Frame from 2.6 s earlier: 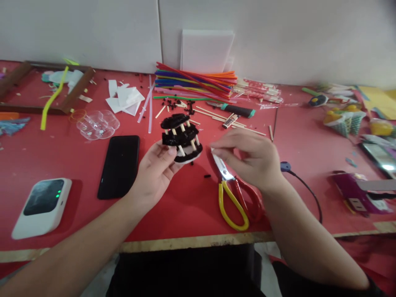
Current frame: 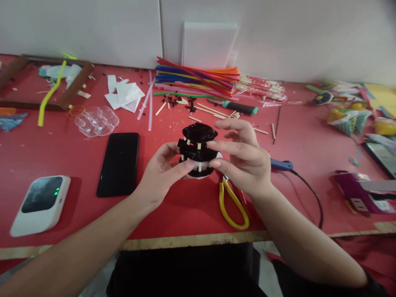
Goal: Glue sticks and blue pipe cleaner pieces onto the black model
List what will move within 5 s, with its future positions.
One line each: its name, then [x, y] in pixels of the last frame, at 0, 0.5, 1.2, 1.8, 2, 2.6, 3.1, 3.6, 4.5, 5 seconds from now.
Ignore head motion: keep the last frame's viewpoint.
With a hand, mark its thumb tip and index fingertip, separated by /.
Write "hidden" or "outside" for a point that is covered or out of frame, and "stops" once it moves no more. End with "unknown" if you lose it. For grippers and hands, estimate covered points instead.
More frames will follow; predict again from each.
black tiered model with sticks: [198, 149] [198, 149] [199, 150] [174, 138] [179, 139] [181, 140] [174, 135] [180, 138] [196, 151] [196, 151]
small black pipe cleaner piece: [193, 163] [193, 163] [193, 163] [193, 163] [193, 163] [193, 163] [194, 164] [208, 143] [206, 153] hidden
left hand: [195, 160]/[185, 152] [195, 160]/[185, 151] [196, 160]/[184, 151] [185, 150]/[170, 138] [187, 152]/[174, 138] [188, 152]/[174, 138] [172, 139]/[169, 142] [177, 142]/[174, 143] [192, 156]/[186, 146] [192, 156]/[186, 147]
right hand: [209, 161]/[205, 147] [212, 160]/[209, 150] [209, 158]/[206, 151] [194, 165]/[192, 157] [192, 167]/[190, 161] [194, 168]/[192, 160] [195, 166]/[190, 160] [205, 149]/[206, 145] [204, 157]/[203, 150] [207, 158]/[206, 148]

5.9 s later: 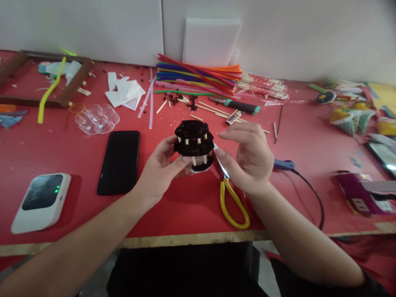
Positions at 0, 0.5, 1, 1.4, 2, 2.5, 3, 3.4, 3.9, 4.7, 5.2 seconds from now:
blue glue gun: [279, 164] [279, 164] [278, 177] [276, 168] [307, 150] stops
bunch of blue pipe cleaners: [188, 74] [188, 74] [188, 74] [188, 74] [188, 74] [188, 74] [188, 74] [197, 70] [198, 68] [205, 59] [201, 64]
left hand: [193, 154]/[184, 141] [193, 154]/[184, 142] [193, 156]/[183, 140] [189, 156]/[179, 134] [182, 162]/[177, 136] [177, 161]/[165, 134] [182, 162]/[172, 135] [181, 158]/[174, 136] [178, 157]/[167, 138] [181, 160]/[172, 141] [176, 154]/[169, 141]
right hand: [218, 149]/[220, 138] [302, 112]/[299, 105] [289, 168]/[279, 165] [291, 171]/[272, 162] [301, 133]/[292, 112] [200, 91]/[202, 84] [193, 75]/[193, 67] [187, 78]/[188, 71] [186, 75]/[187, 70] [189, 65]/[191, 61] [186, 76]/[186, 73]

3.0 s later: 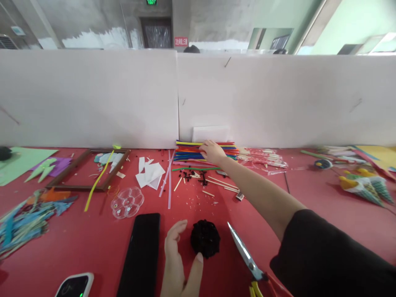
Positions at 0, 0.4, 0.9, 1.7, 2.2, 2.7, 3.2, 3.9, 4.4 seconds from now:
bunch of blue pipe cleaners: [199, 154] [202, 154] [203, 152] [207, 147] [204, 151] [207, 146] [205, 155] [209, 130] [215, 139]
left hand: [198, 257]/[187, 221] [198, 252]/[189, 222] [195, 250]/[183, 225] [198, 254]/[187, 227] [192, 247]/[185, 228] [192, 249]/[184, 229] stops
right hand: [199, 155]/[199, 150] [195, 157]/[195, 151] [193, 155]/[194, 150] [195, 149]/[197, 144] [194, 156]/[194, 153] [196, 154]/[197, 150] [197, 160]/[197, 156] [197, 133]/[198, 131] [202, 134]/[203, 134]

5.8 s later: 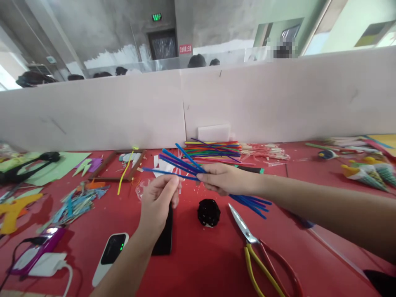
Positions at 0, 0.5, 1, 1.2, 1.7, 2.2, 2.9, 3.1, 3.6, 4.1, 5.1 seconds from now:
black tiered model with sticks: [209, 213] [209, 213] [209, 213] [209, 213] [209, 213] [207, 212] [197, 204] [194, 202] stops
scissors with yellow and red handles: [257, 248] [257, 248] [257, 248] [257, 248] [257, 248] [257, 248] [257, 248] [257, 248] [257, 248] [257, 248] [284, 262]
bunch of blue pipe cleaners: [213, 179] [204, 187] [248, 141] [205, 165] [218, 138] [219, 156] [221, 240] [217, 225] [229, 148] [213, 158] [213, 158]
single blue pipe cleaner: hidden hidden hidden hidden hidden hidden hidden hidden [220, 239] [193, 236] [193, 261]
purple pipe cleaner: [210, 177] [187, 170] [167, 165] [182, 173] hidden hidden hidden hidden hidden hidden hidden
left hand: [176, 177]/[178, 182] [172, 180]/[170, 184] [132, 175]/[133, 178] [161, 176]/[158, 179] [214, 226]/[187, 191] [213, 220]/[196, 196] [209, 215]/[211, 222] [202, 209]/[203, 217] [204, 215]/[206, 215] [195, 210]/[198, 209] [210, 236]/[210, 241]
right hand: [196, 177]/[202, 182] [200, 192]/[212, 198] [227, 141]/[234, 151] [202, 172]/[206, 171] [211, 144]/[209, 144] [211, 157]/[210, 158] [207, 230]/[208, 234] [209, 222]/[215, 226] [220, 152]/[217, 149] [227, 180]/[222, 180] [266, 263]/[287, 285]

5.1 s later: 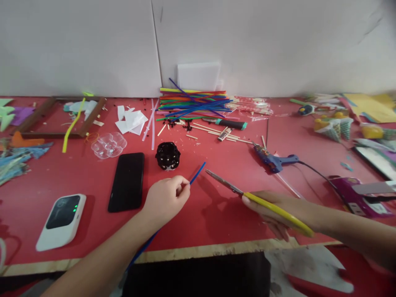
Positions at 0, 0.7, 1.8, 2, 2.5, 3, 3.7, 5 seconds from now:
scissors with yellow and red handles: [254, 200] hidden [243, 191] [242, 190] [246, 198] [241, 185] [253, 186] [253, 186]
single blue pipe cleaner: [167, 210] [169, 207] [170, 208] [169, 212] [169, 213] [173, 211] [179, 213] [185, 219]
left hand: [186, 187]/[185, 191] [186, 188]/[186, 190] [184, 194]/[182, 197] [183, 193]/[180, 197] [184, 193]/[181, 196] [193, 182]/[190, 187] [199, 184]/[199, 183] [197, 183]/[197, 185]

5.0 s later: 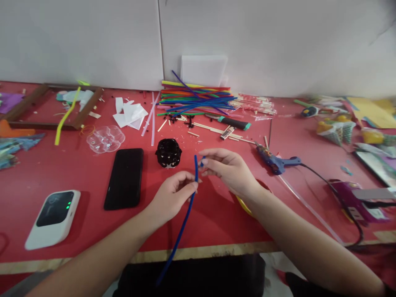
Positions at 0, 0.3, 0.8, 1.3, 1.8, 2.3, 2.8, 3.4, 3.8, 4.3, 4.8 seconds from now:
single blue pipe cleaner: [185, 219] [179, 220] [181, 221] [179, 222] [182, 231] [196, 232] [171, 242] [185, 235] [191, 230] [188, 231] [190, 228]
small blue pipe cleaner piece: [202, 163] [205, 159] [205, 162] [205, 164] [201, 172] [198, 175] [201, 187] [196, 185] [195, 180] [195, 179] [191, 172]
left hand: [199, 183]/[199, 185] [198, 185]/[200, 186] [201, 188]/[201, 191] [203, 192]/[203, 195] [199, 179]/[195, 172] [201, 182]/[195, 173] [203, 192]/[197, 182] [198, 191]/[190, 176] [198, 186]/[188, 173] [197, 184]/[184, 175] [194, 178]/[172, 175]
right hand: [202, 161]/[199, 155] [204, 164]/[202, 152] [205, 169]/[203, 158] [204, 172]/[203, 161] [200, 178]/[200, 170] [198, 180]/[194, 170] [201, 185]/[200, 183] [196, 186]/[191, 184] [195, 196]/[187, 177] [195, 194]/[187, 177] [194, 190]/[190, 171]

